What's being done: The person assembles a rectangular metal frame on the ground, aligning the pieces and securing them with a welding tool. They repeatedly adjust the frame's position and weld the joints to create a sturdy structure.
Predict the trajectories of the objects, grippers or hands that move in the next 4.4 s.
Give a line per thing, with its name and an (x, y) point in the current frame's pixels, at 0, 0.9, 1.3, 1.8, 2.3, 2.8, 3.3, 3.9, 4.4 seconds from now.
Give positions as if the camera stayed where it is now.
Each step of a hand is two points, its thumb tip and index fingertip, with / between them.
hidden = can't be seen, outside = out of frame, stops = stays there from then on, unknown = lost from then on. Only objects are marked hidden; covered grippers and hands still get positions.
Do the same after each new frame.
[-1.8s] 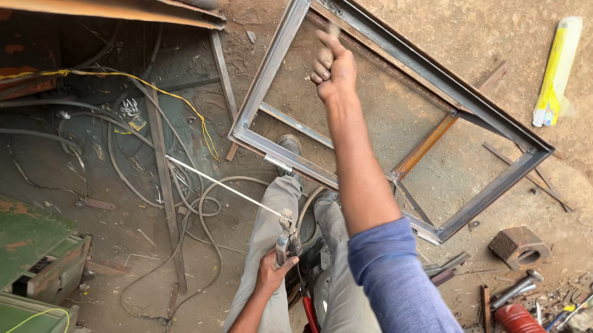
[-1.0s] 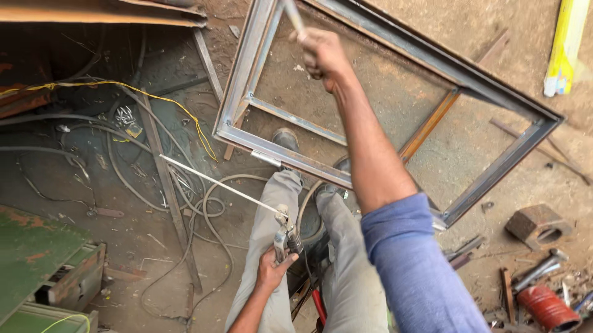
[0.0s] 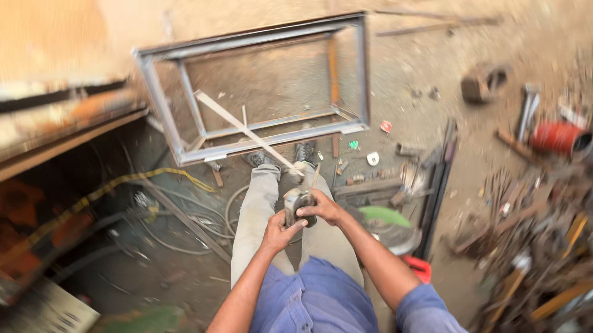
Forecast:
welding electrode holder: (299, 202) (392, 207) (383, 193) (374, 177) (365, 142) stops
flat rectangular metal frame: (259, 90) (259, 90) (259, 90) (259, 90) (259, 90) (259, 90) (301, 66) (295, 66) (285, 67)
small silver hinge: (215, 158) (215, 158) (215, 158) (215, 158) (215, 158) (215, 158) (215, 158) (215, 158) (254, 117)
small silver hinge: (352, 130) (352, 130) (352, 130) (352, 130) (352, 130) (352, 130) (352, 130) (352, 130) (380, 85)
left hand: (305, 223)/(300, 217) (282, 259)/(281, 248) (294, 229)/(292, 224) (287, 249)/(285, 245) (296, 207)/(290, 199) (295, 214)/(287, 209) (291, 217)/(282, 211) (249, 134)/(244, 117) (247, 119)/(248, 114)
right hand: (299, 215)/(289, 197) (390, 226)/(396, 216) (379, 214)/(388, 205) (371, 199)/(383, 193) (363, 153)/(372, 142) (341, 143)/(344, 134) (305, 125)/(305, 114) (304, 110)/(301, 100) (375, 108)/(374, 98)

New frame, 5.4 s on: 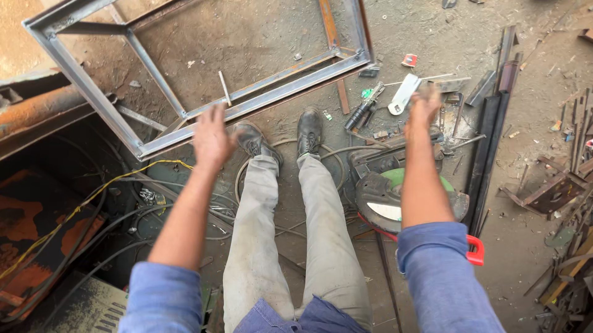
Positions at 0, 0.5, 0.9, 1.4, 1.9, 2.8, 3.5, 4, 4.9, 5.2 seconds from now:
flat rectangular metal frame: (204, 51) (227, 75) (179, 103) (168, 74) (462, 78) hidden (431, 4) stops
box-shaped angle iron frame: (213, 57) (213, 57) (213, 57) (213, 57) (213, 57) (213, 57) (213, 57) (229, 62) (236, 101) (230, 99)
small silver hinge: (404, 94) (403, 82) stops
left hand: (241, 133)/(221, 105) (221, 163)/(205, 145) (145, 196)/(129, 195) (127, 182)/(88, 169) (268, 227)/(263, 204) (260, 220)/(253, 197) (228, 151)/(210, 123) (218, 137)/(205, 123) (168, 71)/(153, 76) (158, 45)/(142, 52)
right hand: (415, 97)/(434, 82) (292, 136)/(286, 118) (258, 131)/(271, 133) (313, 148)/(318, 153) (456, 103)/(468, 90) unknown

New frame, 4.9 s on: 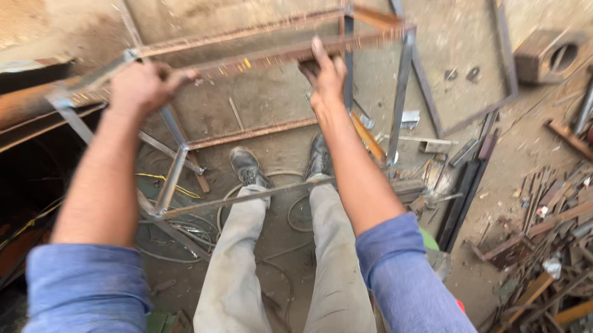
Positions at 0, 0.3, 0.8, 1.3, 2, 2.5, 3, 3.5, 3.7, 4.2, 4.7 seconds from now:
box-shaped angle iron frame: (255, 116) (242, 109) (279, 59) stops
long flat metal bar: hidden hidden hidden hidden outside outside outside outside outside (571, 62) (387, 124)
long flat metal bar: hidden hidden hidden hidden hidden outside outside outside outside (574, 68) (388, 130)
left hand: (196, 78)/(169, 79) (183, 42)/(157, 45) (310, 198)/(301, 161) (342, 196)/(329, 157) (361, 112)/(348, 77) (514, 76)/(505, 66) (506, 82)/(506, 76) (548, 86)/(523, 80) (544, 92)/(522, 90) (378, 199)/(361, 193) (366, 223)/(354, 212)
right hand: (316, 45)/(319, 46) (302, 126)/(309, 104) (479, 225)/(466, 225) (452, 221)/(442, 217) (520, 121)/(523, 118) outside outside outside outside outside (452, 144)/(456, 130)

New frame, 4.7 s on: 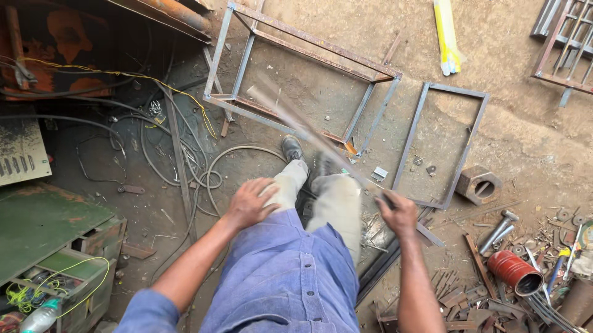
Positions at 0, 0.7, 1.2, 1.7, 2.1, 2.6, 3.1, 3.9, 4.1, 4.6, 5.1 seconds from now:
long flat metal bar: (343, 162) (303, 150) (312, 141) (315, 88) (318, 57) (322, 55) (326, 59) (356, 74) (354, 71) (347, 66) (332, 64)
long flat metal bar: (341, 164) (303, 151) (316, 145) stops
left hand: (278, 206)/(276, 187) (293, 148)/(294, 141) (308, 137)/(310, 132) (314, 84)/(305, 83) (305, 39)/(303, 41) (309, 35)/(307, 39) (312, 38)/(311, 44) (325, 42)/(326, 50) (324, 41)/(326, 50) (322, 39)/(325, 48) (316, 42)/(316, 44)
right hand: (377, 201)/(385, 192) (339, 161)/(342, 154) (347, 153)/(348, 146) (356, 106)/(358, 101) (383, 86)/(382, 89) (383, 89)/(376, 94) (387, 87)/(385, 89) (409, 94)/(412, 98) (409, 92)/(412, 95) (408, 89)/(411, 89) (399, 87)/(394, 89)

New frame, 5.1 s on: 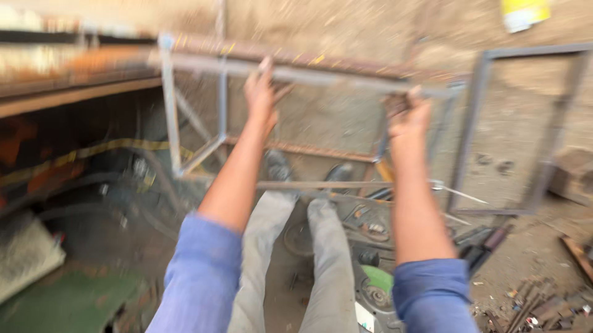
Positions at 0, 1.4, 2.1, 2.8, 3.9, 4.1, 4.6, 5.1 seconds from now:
long flat metal bar: (306, 77) (295, 212) (318, 41) (323, 22) (286, 28) (285, 23) (343, 76) (321, 47)
left hand: (269, 64)/(272, 61) (318, 238)/(320, 227) (222, 15)/(230, 22) outside/(235, 2) (202, 2)/(205, 3) outside (322, 72)/(318, 62) (315, 52)/(306, 50)
right hand: (418, 85)/(409, 90) (413, 207)/(392, 198) (428, 64)/(419, 63) (406, 33)/(399, 30) (370, 42)/(365, 40) (368, 42)/(362, 40) (391, 89)/(380, 86) (365, 173)/(373, 177)

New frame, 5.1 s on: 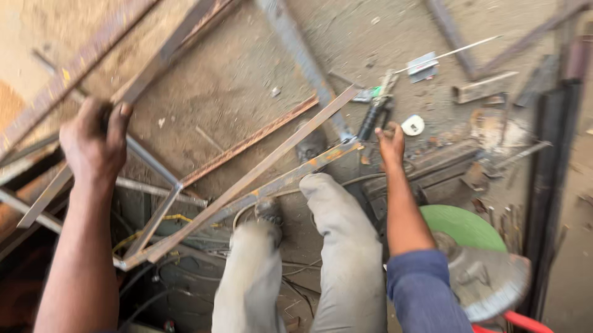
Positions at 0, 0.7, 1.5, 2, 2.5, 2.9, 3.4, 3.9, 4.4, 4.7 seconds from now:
welding electrode holder: (376, 108) (390, 92) (352, 93) (361, 92) (352, 74) (336, 82) (334, 77) (353, 100) (353, 97) (355, 94)
long flat metal bar: (125, 97) (180, 91) (211, 51) (213, 51) (213, 54) (214, 56) (214, 55) (213, 55) stops
left hand: (123, 113)/(114, 121) (180, 94)/(176, 96) (210, 62)/(206, 57) (210, 65)/(211, 61) (212, 64)/(212, 61) (211, 64)/(212, 61) (213, 65)/(210, 61) (211, 64)/(210, 61) (210, 65)/(208, 63) (210, 65)/(207, 67)
right hand: (376, 127)/(391, 119) (377, 100)/(395, 95) (342, 130)/(361, 103) (360, 101)/(376, 80) (362, 98)/(374, 85) (362, 102)/(372, 88) (361, 99)/(373, 79) (356, 99)/(366, 80) (355, 99)/(365, 82) (359, 95)/(370, 86)

